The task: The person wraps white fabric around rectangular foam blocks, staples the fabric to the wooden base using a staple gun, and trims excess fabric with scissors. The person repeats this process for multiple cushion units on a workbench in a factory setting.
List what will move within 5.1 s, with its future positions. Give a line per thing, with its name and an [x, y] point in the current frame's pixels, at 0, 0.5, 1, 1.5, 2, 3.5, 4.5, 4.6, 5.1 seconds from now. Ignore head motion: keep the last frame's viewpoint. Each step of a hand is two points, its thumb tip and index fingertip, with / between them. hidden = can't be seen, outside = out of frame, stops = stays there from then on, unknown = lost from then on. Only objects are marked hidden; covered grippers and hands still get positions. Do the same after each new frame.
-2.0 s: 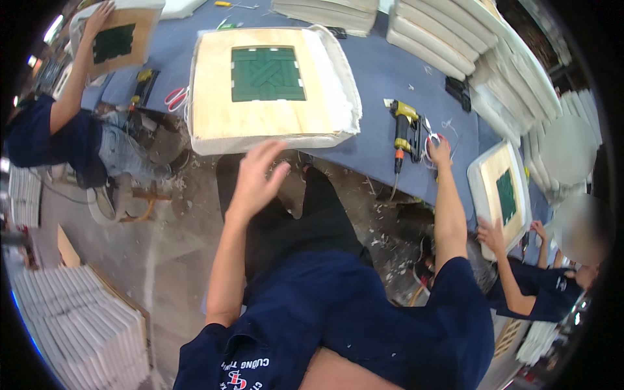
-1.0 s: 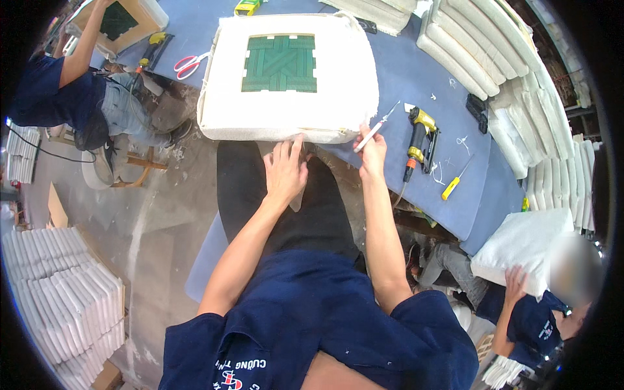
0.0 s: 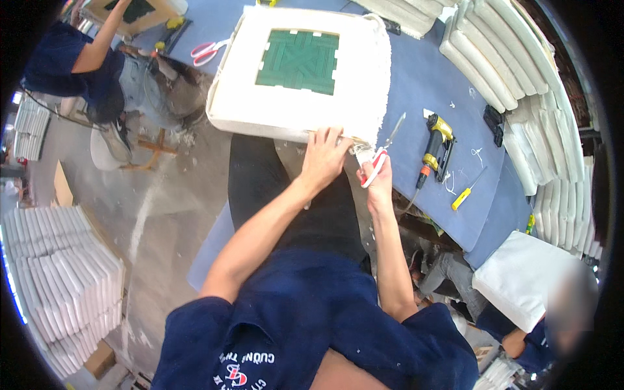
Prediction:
white fabric seat cushion with wooden base and green webbing: [300, 75] [295, 93] [297, 92] [298, 90] [301, 86] [299, 80] [314, 73] [309, 74] [297, 120]
red and white scissors: [381, 156] [361, 194] [344, 211] [341, 204] [338, 207] [367, 213] [381, 127] [379, 128] [337, 153]
left hand: [342, 155]/[349, 144] [328, 183]/[328, 179] [328, 188]/[329, 185] [329, 186]/[330, 182] [335, 170]/[331, 172] [270, 182]/[268, 181] [210, 166]/[217, 161] [207, 176]/[212, 170] [214, 160]/[210, 154]
right hand: [363, 162]/[371, 156] [345, 199]/[351, 198] [352, 197]/[334, 225] [344, 192]/[327, 215] [339, 195]/[328, 219] [356, 213]/[359, 225] [361, 124]/[374, 121] [358, 132]/[369, 133] [318, 165]/[331, 143]

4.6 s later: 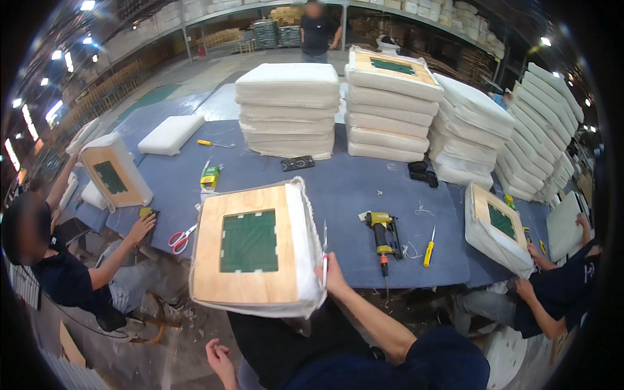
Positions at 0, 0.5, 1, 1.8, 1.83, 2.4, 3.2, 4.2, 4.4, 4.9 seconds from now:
white fabric seat cushion with wooden base and green webbing: [255, 248] [261, 286] [252, 281] [277, 237] [277, 237] [277, 239] [277, 235] [269, 236] [265, 236] [261, 241]
red and white scissors: [325, 257] [292, 297] [308, 258] [320, 309] [319, 307] [313, 307] [330, 295] [348, 308] [345, 304] [314, 319]
left hand: [218, 346]/[219, 340] [218, 333]/[213, 329] [197, 321]/[189, 317] [176, 276]/[170, 259] [179, 282]/[172, 266] [295, 316]/[286, 298] [281, 315]/[274, 303] [303, 291]/[319, 297] [300, 301]/[312, 308] [280, 302]/[292, 315]
right hand: [314, 268]/[323, 263] [292, 309]/[294, 290] [307, 271]/[318, 255] [311, 306]/[317, 302] [312, 305]/[318, 302] [303, 306]/[308, 304] [323, 295]/[320, 301] [349, 299]/[344, 307] [346, 296]/[339, 302] [309, 321]/[313, 330]

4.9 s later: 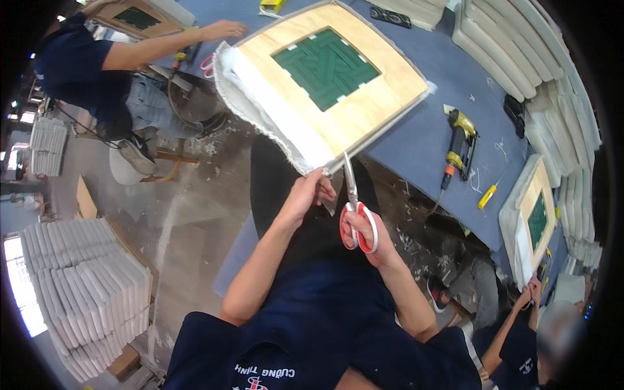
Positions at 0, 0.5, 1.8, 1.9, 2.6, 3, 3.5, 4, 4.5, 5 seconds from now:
red and white scissors: [355, 210] [343, 220] [343, 214] [342, 213] [335, 216] [337, 214] [349, 207] [363, 213] [359, 213] [351, 219]
left hand: [320, 168]/[327, 189] [325, 193]/[316, 208] [327, 200]/[318, 210] [327, 200]/[318, 210] [319, 181]/[327, 173] [321, 180]/[322, 172] [329, 177]/[331, 166] [326, 186]/[330, 174] [320, 179]/[325, 169] [318, 173]/[327, 166]
right hand: [347, 211]/[347, 223] [346, 212]/[336, 238] [344, 198]/[340, 225] [341, 197]/[337, 224] [330, 201]/[328, 225] [334, 200]/[336, 222] [347, 190]/[344, 214] [360, 209]/[356, 229] [357, 204]/[351, 227] [351, 208]/[345, 231]

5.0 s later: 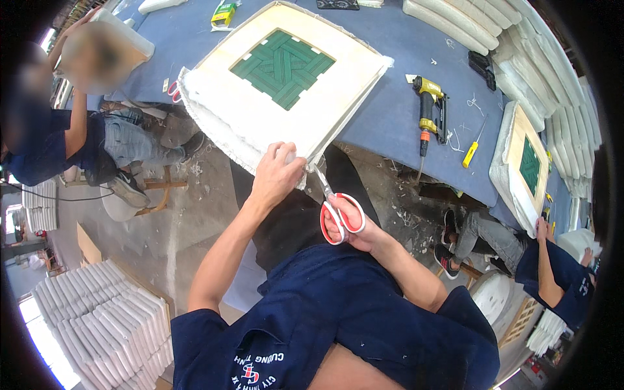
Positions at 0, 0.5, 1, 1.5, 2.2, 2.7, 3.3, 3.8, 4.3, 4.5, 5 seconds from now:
white fabric seat cushion with wooden base and green webbing: [283, 83] [281, 81] [271, 85] [281, 84] [305, 129] stops
red and white scissors: [334, 205] [341, 194] [388, 121] [406, 125] [404, 115] [408, 115] [403, 115] [403, 115] [403, 114] [406, 117] [407, 119]
left hand: [296, 169]/[302, 161] [268, 159]/[270, 157] [259, 168]/[224, 153] [271, 161]/[275, 171] [340, 218]/[345, 207] unknown
right hand: [332, 195]/[331, 218] [340, 183]/[334, 206] [389, 124]/[392, 128] [412, 121]/[400, 127] [400, 125]/[410, 117] stops

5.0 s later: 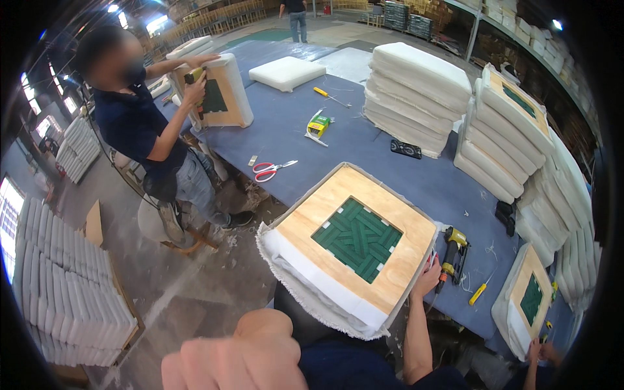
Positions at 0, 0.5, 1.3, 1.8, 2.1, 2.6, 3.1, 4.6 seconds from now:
white fabric seat cushion with wooden base and green webbing: [349, 250] [348, 247] [361, 246] [357, 258] [353, 259] [357, 259] stops
red and white scissors: [431, 259] [429, 262] [457, 260] [472, 259] stops
left hand: outside [298, 223]/[288, 218] [314, 219]/[294, 205] [295, 252]/[283, 260] [284, 273]/[279, 264] [292, 275]/[284, 259] [291, 275]/[289, 264] [288, 275]/[289, 264]
right hand: [427, 262]/[437, 256] [432, 249]/[419, 247] [452, 241]/[457, 240] [405, 216]/[410, 208] stops

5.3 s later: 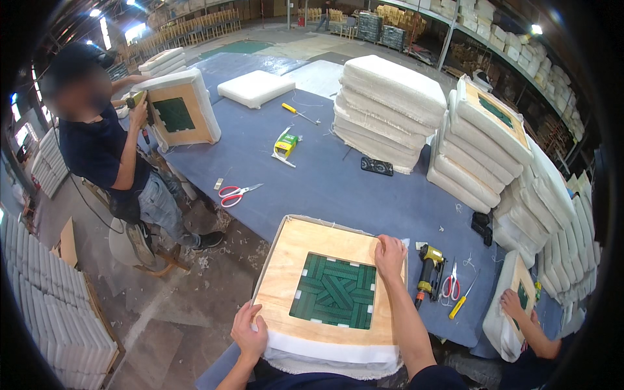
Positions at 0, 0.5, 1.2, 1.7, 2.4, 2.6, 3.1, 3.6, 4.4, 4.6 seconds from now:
left hand: [258, 319]/[259, 308] [258, 319]/[258, 308] [258, 319]/[258, 308] [257, 320]/[257, 309] [257, 319]/[258, 310] [256, 319]/[258, 310] [257, 319]/[258, 309] [257, 319]/[259, 311] [248, 294]/[252, 290] [262, 260]/[266, 259]

